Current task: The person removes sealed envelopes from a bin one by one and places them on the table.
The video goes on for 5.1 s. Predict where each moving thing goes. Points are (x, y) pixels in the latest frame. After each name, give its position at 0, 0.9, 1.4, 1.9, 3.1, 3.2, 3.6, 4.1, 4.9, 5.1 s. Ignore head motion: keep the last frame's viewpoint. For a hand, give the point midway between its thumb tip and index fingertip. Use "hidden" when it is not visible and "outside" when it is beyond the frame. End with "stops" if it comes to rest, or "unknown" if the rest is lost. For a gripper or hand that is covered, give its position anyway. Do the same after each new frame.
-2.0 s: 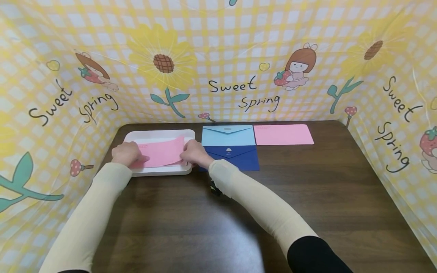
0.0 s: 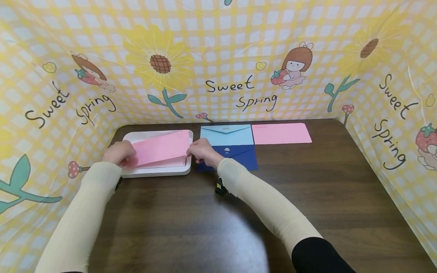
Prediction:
bright pink envelope: (160, 149) (161, 149) (162, 148) (164, 148) (168, 149) (169, 149) (169, 150) (173, 149) (179, 151) (182, 152)
right hand: (181, 153) (181, 153) (183, 152) (184, 152) (190, 154) (190, 154) (191, 155) (195, 156) (203, 158) (206, 158)

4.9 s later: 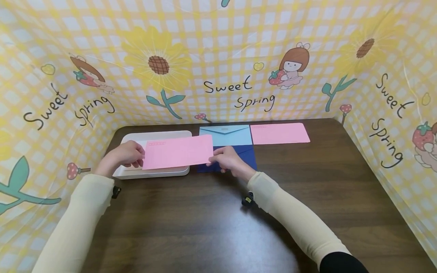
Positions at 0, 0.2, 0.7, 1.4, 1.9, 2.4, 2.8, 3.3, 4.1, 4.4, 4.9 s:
bright pink envelope: (178, 152) (180, 152) (186, 152) (196, 152) (203, 151) (209, 151) (214, 152) (218, 151) (227, 152) (233, 153) (239, 151)
left hand: (139, 158) (141, 158) (146, 157) (152, 154) (135, 153) (123, 154) (122, 162) stops
right hand: (202, 158) (204, 159) (210, 159) (218, 160) (224, 160) (230, 161) (234, 161) (239, 161) (247, 161) (252, 162) (258, 160)

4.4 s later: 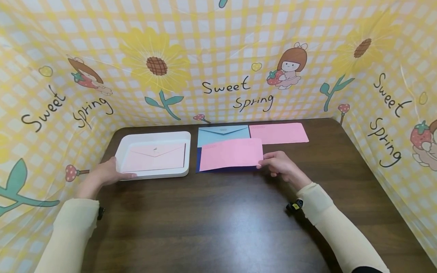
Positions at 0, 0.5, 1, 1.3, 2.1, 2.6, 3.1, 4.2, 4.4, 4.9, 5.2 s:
bright pink envelope: (231, 153) (238, 152) (247, 152) (252, 153) (269, 154) (274, 157) (280, 157) (286, 157) stops
right hand: (251, 163) (257, 161) (267, 160) (272, 161) (288, 163) (295, 165) (300, 166) (306, 165) (306, 162) stops

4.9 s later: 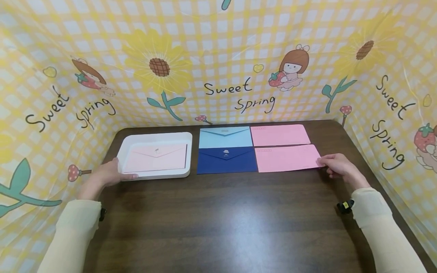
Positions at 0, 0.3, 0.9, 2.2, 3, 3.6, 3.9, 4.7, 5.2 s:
left hand: (122, 166) (123, 166) (123, 166) (123, 166) (123, 166) (126, 166) (123, 166) (120, 164) (115, 159)
right hand: (308, 161) (309, 161) (310, 160) (294, 168) (292, 168) (293, 168) (294, 166) (293, 166) (288, 163)

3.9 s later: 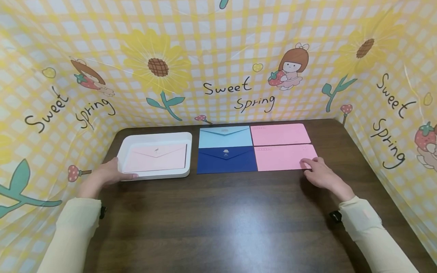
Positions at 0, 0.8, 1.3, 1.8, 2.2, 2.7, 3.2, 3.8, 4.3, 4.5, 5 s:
left hand: (123, 166) (120, 165) (115, 160) (116, 151) (118, 150) (118, 148) (121, 151) (127, 148) (127, 148) (128, 149) (128, 152)
right hand: (294, 165) (293, 166) (288, 163) (284, 159) (280, 155) (264, 148) (240, 141) (202, 134) (183, 140) (176, 146) (173, 159)

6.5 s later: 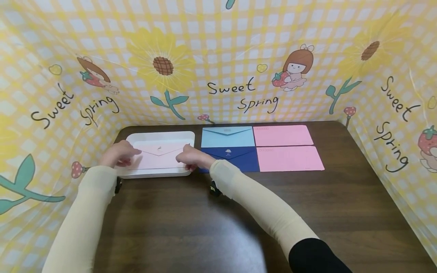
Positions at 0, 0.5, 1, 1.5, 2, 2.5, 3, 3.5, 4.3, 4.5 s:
right hand: (175, 160) (175, 156) (175, 154) (174, 156) (176, 157) (176, 158) (176, 156) (181, 149) (186, 156) (187, 156)

